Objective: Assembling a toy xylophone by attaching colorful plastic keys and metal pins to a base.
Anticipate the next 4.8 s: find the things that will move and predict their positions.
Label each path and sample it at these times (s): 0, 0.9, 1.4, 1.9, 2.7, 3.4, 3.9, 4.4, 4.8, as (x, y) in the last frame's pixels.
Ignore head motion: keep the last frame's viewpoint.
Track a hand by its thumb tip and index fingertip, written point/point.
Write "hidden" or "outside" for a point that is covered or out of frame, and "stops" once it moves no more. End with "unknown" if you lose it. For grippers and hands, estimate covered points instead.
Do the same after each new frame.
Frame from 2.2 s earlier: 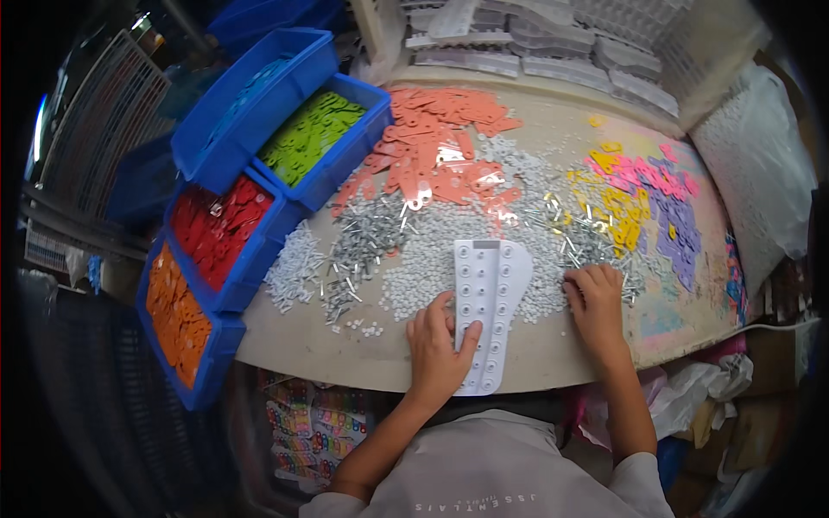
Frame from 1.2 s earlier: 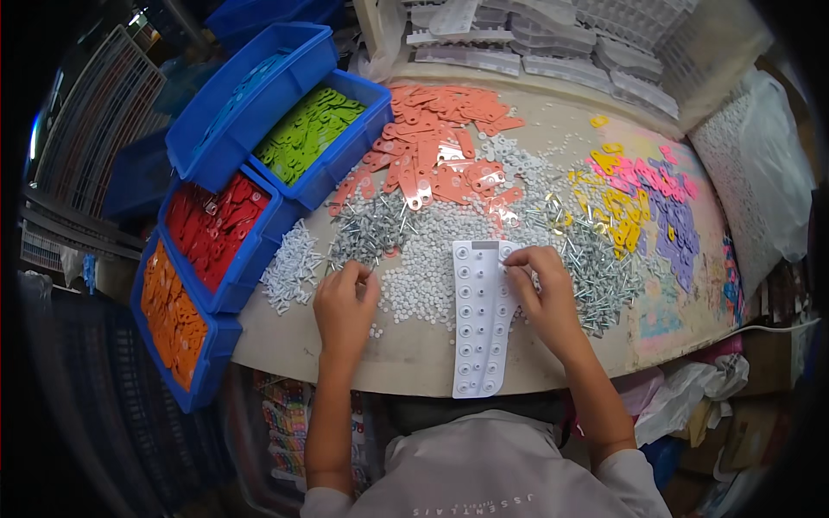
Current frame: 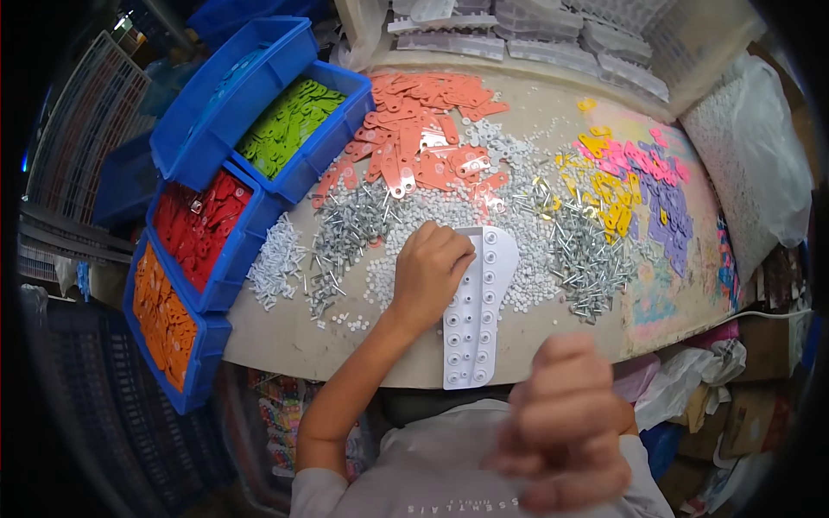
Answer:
left hand: (463, 260)/(458, 253) (340, 257)/(330, 262) (397, 272)/(394, 267) (461, 274)/(457, 267) (307, 275)/(306, 274) (333, 284)/(327, 284) (457, 315)/(450, 307) (464, 327)/(463, 320) (348, 311)/(345, 304)
right hand: (484, 419)/(514, 433) (523, 344)/(528, 341) (560, 276)/(564, 273) (565, 281)/(566, 278) (477, 306)/(474, 299) (563, 268)/(567, 268) (554, 262)/(555, 255) (508, 320)/(506, 314) (479, 335)/(476, 329)

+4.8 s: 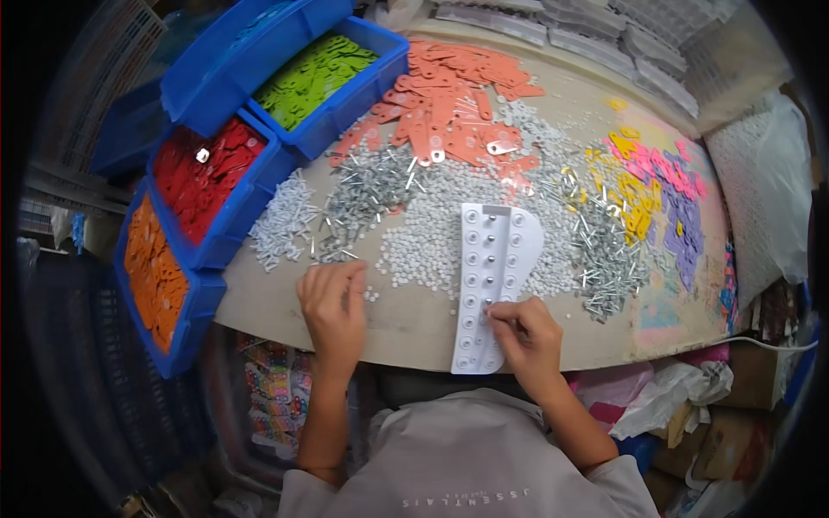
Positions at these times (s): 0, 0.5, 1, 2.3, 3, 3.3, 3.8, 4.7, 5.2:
left hand: (362, 277)/(360, 269) (331, 278)/(324, 276) (451, 313)/(452, 303) (438, 306)/(445, 293) (455, 184)/(462, 181) (503, 156)/(499, 153) (522, 158)/(519, 155) (470, 227)/(469, 221) (467, 224)/(466, 216)
right hand: (496, 320)/(494, 313) (537, 311)/(539, 305) (592, 278)/(591, 272) (478, 372)/(479, 369) (575, 214)/(575, 207) (557, 153)/(560, 147) (550, 154)/(555, 150) (517, 227)/(519, 220) (517, 230)/(524, 225)

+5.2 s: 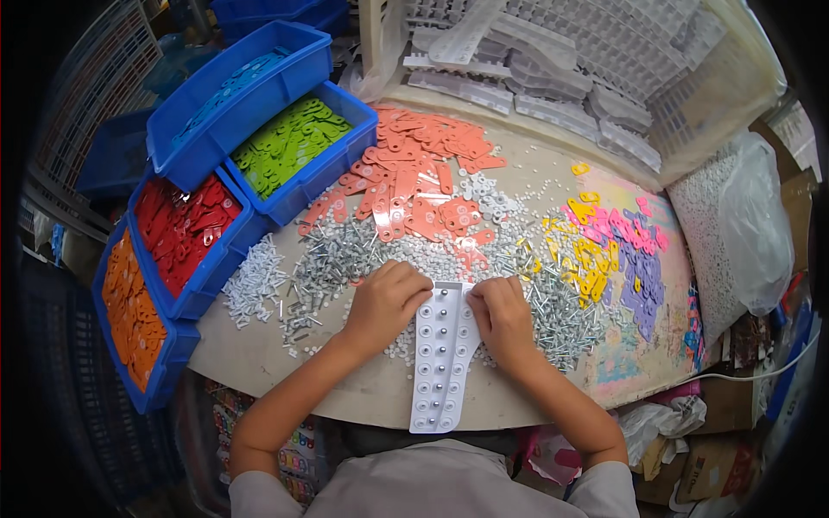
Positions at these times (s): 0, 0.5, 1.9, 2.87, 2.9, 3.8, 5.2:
left hand: (425, 295)/(424, 287) (422, 266)/(423, 261) (455, 200)/(455, 194) (457, 194)/(457, 188) (456, 198)/(455, 191) (425, 314)/(424, 307) (494, 221)/(495, 215)
right hand: (472, 299)/(479, 296) (474, 299)/(476, 294) (499, 218)/(508, 213) (473, 317)/(475, 310) (474, 317)/(476, 310) (473, 321)/(472, 310) (539, 263)/(541, 258)

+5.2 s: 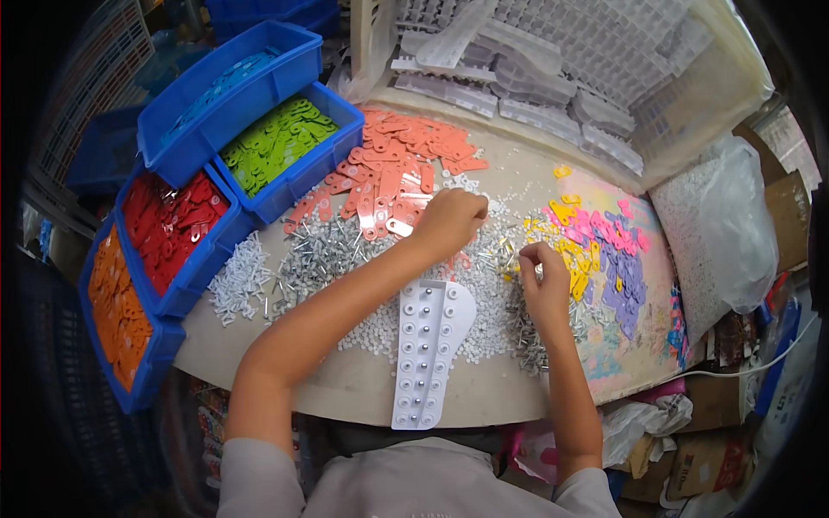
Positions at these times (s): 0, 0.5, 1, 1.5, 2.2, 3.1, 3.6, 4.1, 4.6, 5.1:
left hand: (478, 222)/(478, 216) (413, 332)/(414, 325) (413, 332)/(409, 323) (450, 231)/(449, 225) (465, 225)/(468, 219) (412, 352)/(412, 346) (411, 352)/(411, 346) (417, 236)/(416, 232) (453, 202)/(443, 196) (429, 295)/(429, 284)
right hand: (522, 263)/(524, 257) (458, 330)/(456, 322) (452, 335)/(454, 328) (508, 220)/(509, 215) (510, 243)/(515, 236) (450, 352)/(454, 343) (448, 354)/(451, 346) (511, 295)/(511, 289) (498, 209)/(503, 207) (490, 230)/(495, 226)

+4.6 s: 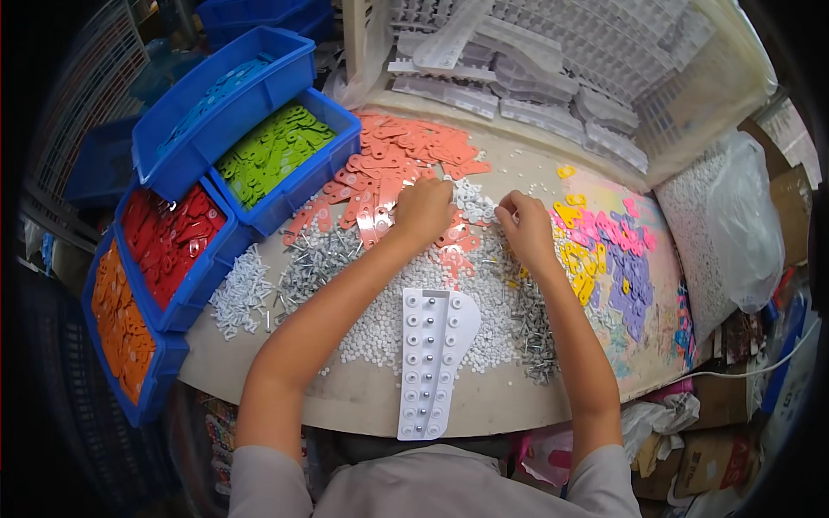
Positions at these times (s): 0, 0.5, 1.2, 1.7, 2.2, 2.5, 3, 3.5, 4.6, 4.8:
left hand: (454, 207)/(444, 200) (431, 305)/(432, 293) (415, 378)/(413, 371) (409, 378)/(411, 373) (443, 236)/(440, 229) (466, 213)/(461, 212) (479, 245)/(479, 241) (414, 397)/(415, 390) (429, 215)/(432, 207) (439, 193)/(439, 189)
right hand: (501, 213)/(506, 210) (493, 236)/(498, 231) (450, 380)/(453, 373) (454, 373)/(456, 368) (508, 206)/(508, 198) (502, 211)/(506, 207) (506, 333)/(510, 327) (453, 399)/(453, 395) (509, 318)/(511, 313) (504, 303)/(505, 298)

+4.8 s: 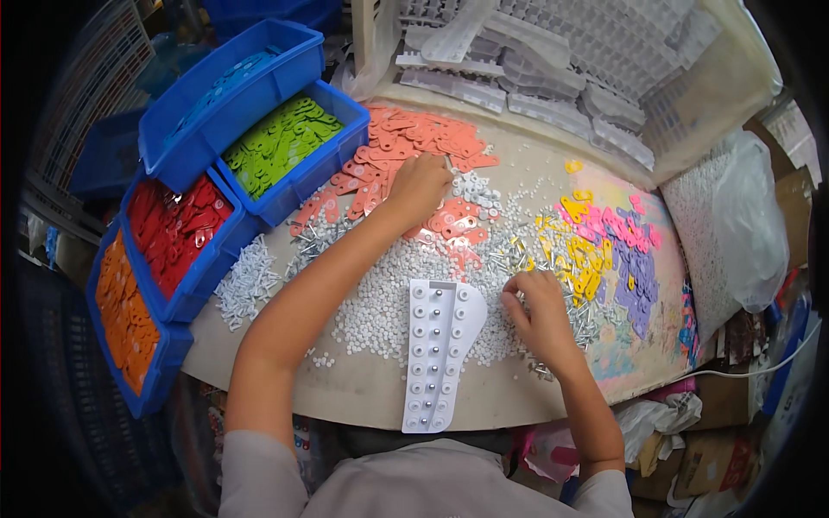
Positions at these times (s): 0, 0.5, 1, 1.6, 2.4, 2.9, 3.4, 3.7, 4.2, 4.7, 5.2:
left hand: (449, 186)/(449, 182) (447, 185)/(447, 181) (437, 265)/(441, 250) (415, 410)/(419, 404) (404, 338)/(404, 333) (459, 185)/(450, 183) (465, 226)/(462, 214) (406, 395)/(406, 389) (420, 420)/(419, 416) (422, 421)/(421, 413) (435, 409)/(428, 405)
right hand: (512, 296)/(514, 291) (465, 169)/(461, 165) (496, 240)/(499, 232) (451, 406)/(451, 401) (490, 307)/(492, 300) (492, 216)/(494, 213) (500, 363)/(503, 358) (460, 422)/(462, 416) (448, 419)/(450, 413) (453, 419)/(449, 414) (508, 354)/(512, 349)

